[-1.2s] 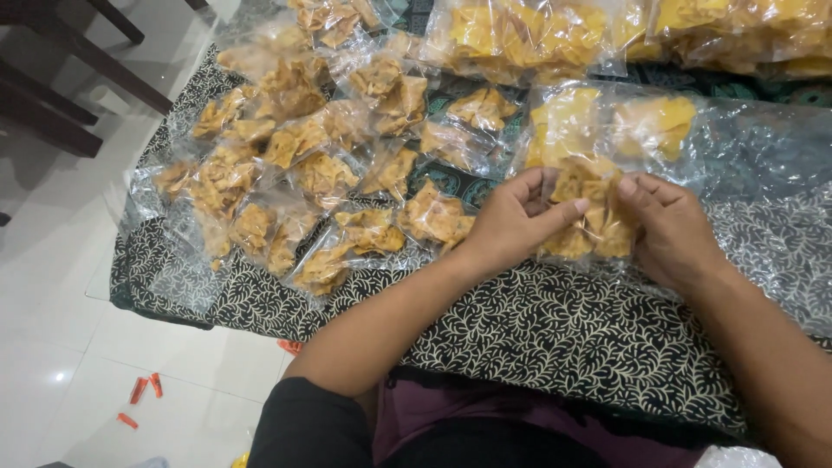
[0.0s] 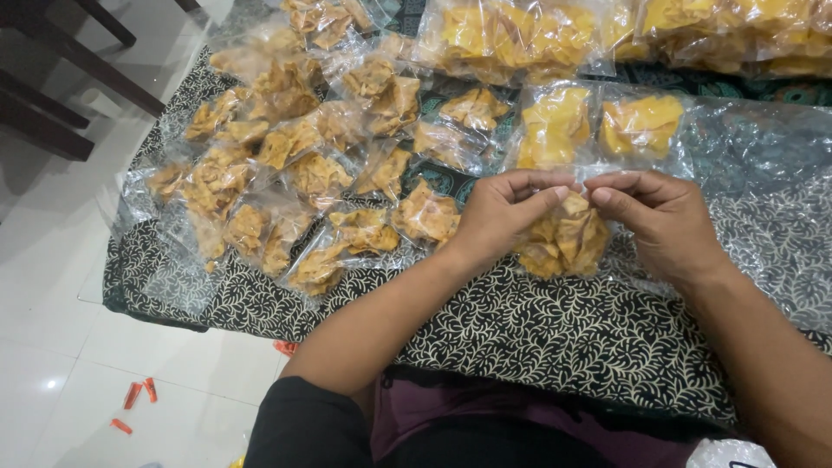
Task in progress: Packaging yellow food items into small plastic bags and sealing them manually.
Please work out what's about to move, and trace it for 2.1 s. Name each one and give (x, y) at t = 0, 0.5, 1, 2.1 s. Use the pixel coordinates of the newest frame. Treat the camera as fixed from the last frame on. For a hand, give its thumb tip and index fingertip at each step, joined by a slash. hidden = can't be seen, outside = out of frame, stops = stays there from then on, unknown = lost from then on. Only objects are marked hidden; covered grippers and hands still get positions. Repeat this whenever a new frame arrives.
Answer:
small clear bag of yellow chips: (572, 231) (571, 232) (571, 231) (603, 224)
left hand: (563, 194)/(570, 184) (563, 196)/(572, 179) (557, 195)/(572, 177) (565, 245)/(590, 203)
right hand: (596, 196)/(591, 187) (600, 201)/(592, 184) (605, 200)/(596, 179) (621, 194)/(613, 183)

